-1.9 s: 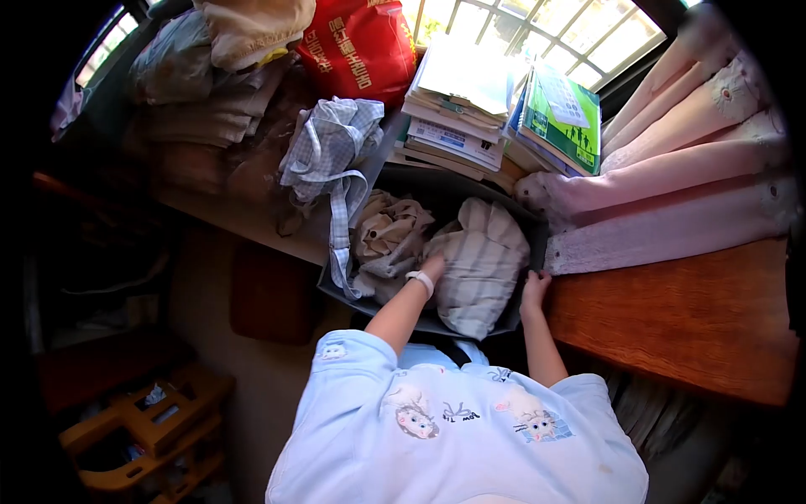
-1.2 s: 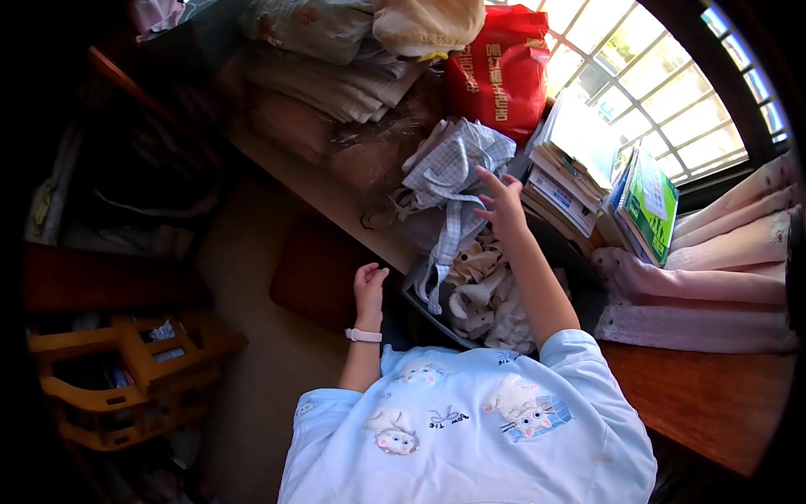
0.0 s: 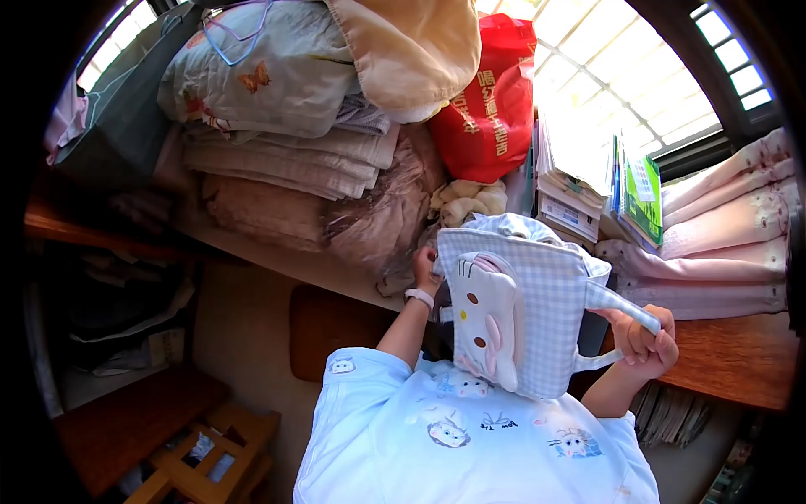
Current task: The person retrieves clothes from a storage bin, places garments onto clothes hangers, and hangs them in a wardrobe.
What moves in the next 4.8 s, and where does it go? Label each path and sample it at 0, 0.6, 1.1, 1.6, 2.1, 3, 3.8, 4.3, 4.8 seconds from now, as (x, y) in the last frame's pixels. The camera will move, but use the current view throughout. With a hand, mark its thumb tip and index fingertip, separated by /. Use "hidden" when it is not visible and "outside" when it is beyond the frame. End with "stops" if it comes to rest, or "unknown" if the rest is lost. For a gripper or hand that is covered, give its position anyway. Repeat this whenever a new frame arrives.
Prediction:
blue gingham Hello Kitty backpack: (516, 306) (562, 318) (582, 333) (607, 338) (673, 418) (653, 380) outside outside (183, 474)
cream garment: (466, 202) (462, 215) (482, 200) (482, 236) (610, 321) (533, 288) stops
left hand: (440, 260)/(429, 256) (430, 274)/(419, 271) (481, 220)/(459, 175) (468, 267)/(473, 245) (585, 356)/(602, 334) (500, 310)/(499, 295) outside outside (167, 485)/(162, 473)
right hand: (667, 334)/(655, 352) (713, 362)/(699, 378) (722, 388)/(705, 405) (727, 395)/(713, 409) (723, 442)/(711, 450) (735, 409)/(726, 415) outside outside (210, 495)/(186, 458)

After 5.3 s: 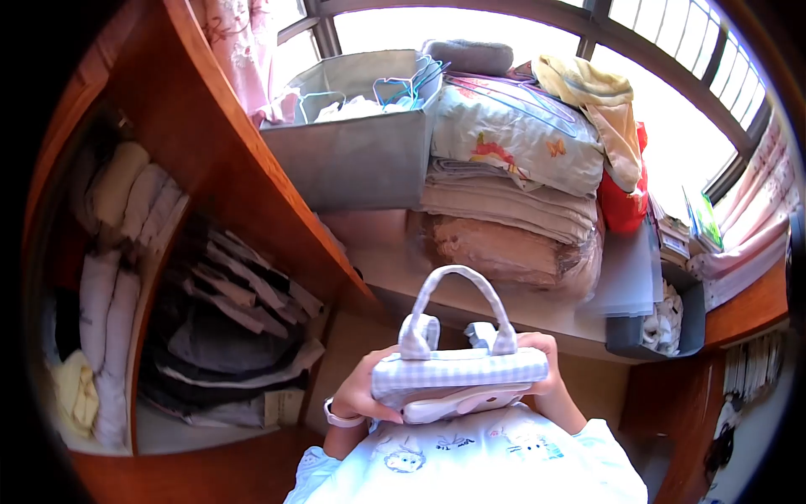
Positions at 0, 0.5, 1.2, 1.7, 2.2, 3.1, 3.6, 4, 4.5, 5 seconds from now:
blue gingham Hello Kitty backpack: (458, 375) (404, 254) (404, 201) (451, 232) (651, 143) (601, 142) stops
bunch of colored wire hangers: (409, 91) (409, 91) (409, 91) (409, 91) (409, 91) (409, 91) (409, 95) (401, 44) (516, 38) (524, 92)
pink hanger with metal hook: hidden (395, 98) (395, 98) (395, 98) (395, 98) (395, 98) (406, 99) (399, 58) (486, 10) (498, 70)
left hand: (399, 425)/(421, 355) (377, 296)/(382, 266) (371, 198)/(369, 184) (422, 201)/(424, 180) (467, 119)/(467, 103) (389, 91)/(372, 94) (425, 92)/(427, 97) (387, 12)/(393, 17) (496, 15)/(486, 21) (312, 127)/(298, 138)
right hand: (510, 390)/(506, 357) (447, 241)/(439, 215) (415, 95)/(393, 91) (502, 228)/(487, 187) (690, 268)/(692, 269) (605, 273)/(597, 283) (568, 208)/(570, 217) (502, 80)/(518, 52) (534, 45)/(538, 53) (560, 101)/(565, 103)

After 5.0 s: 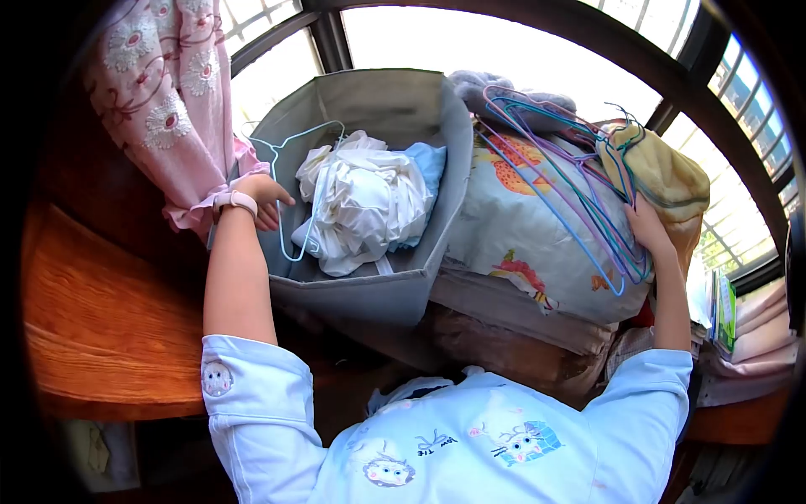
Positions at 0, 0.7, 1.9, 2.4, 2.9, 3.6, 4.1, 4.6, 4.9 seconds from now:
bunch of colored wire hangers: (582, 176) (616, 178) (616, 178) (616, 178) (581, 146) (558, 161) (558, 161) (558, 161) hidden
pale blue wire hanger: (297, 183) (561, 84) (550, 153) (439, 157) (439, 157) (439, 157) hidden hidden hidden
pink hanger with metal hook: (554, 132) hidden (566, 119) (566, 119) (575, 134) (644, 95) outside outside outside
light blue shirt: (423, 176) (423, 176) (317, 85) (235, 159) (276, 340) (278, 470) outside outside outside
left hand: (286, 207)/(269, 219) (579, 78)/(586, 131) (282, 41)/(265, 42) (174, 183)/(163, 162) (338, 309)/(330, 286) (256, 393)/(252, 370) outside outside outside
right hand: (626, 204)/(629, 205) (565, 174)/(534, 121) (571, 130)/(530, 135) (562, 139)/(577, 109) (618, 104)/(621, 110) (715, 85)/(712, 114) outside outside outside

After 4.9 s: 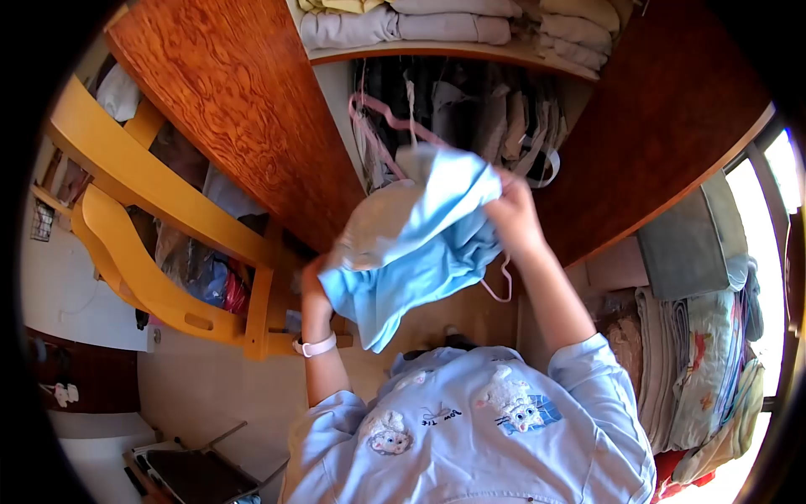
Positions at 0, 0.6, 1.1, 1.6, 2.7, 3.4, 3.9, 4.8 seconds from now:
pink hanger with metal hook: (435, 157) (545, 106) (538, 110) (513, 195) (599, 119) (515, 237) (503, 305) (504, 294)
light blue shirt: (409, 246) (479, 199) (495, 210) (484, 245) (494, 213) (451, 247) (409, 269) (449, 253)
left hand: (336, 260)/(335, 252) (384, 137)/(394, 127) (436, 86)/(442, 86) (468, 143)/(449, 132) (375, 162)/(382, 144) (335, 169)/(336, 169) (381, 200)/(374, 209) (428, 227)/(422, 229)
right hand: (472, 199)/(463, 177) (549, 146)/(543, 111) (534, 134)/(536, 112) (483, 152)/(480, 155) (610, 127)/(599, 136) (544, 252)/(543, 255) (544, 297)/(541, 322) (524, 297)/(521, 314)

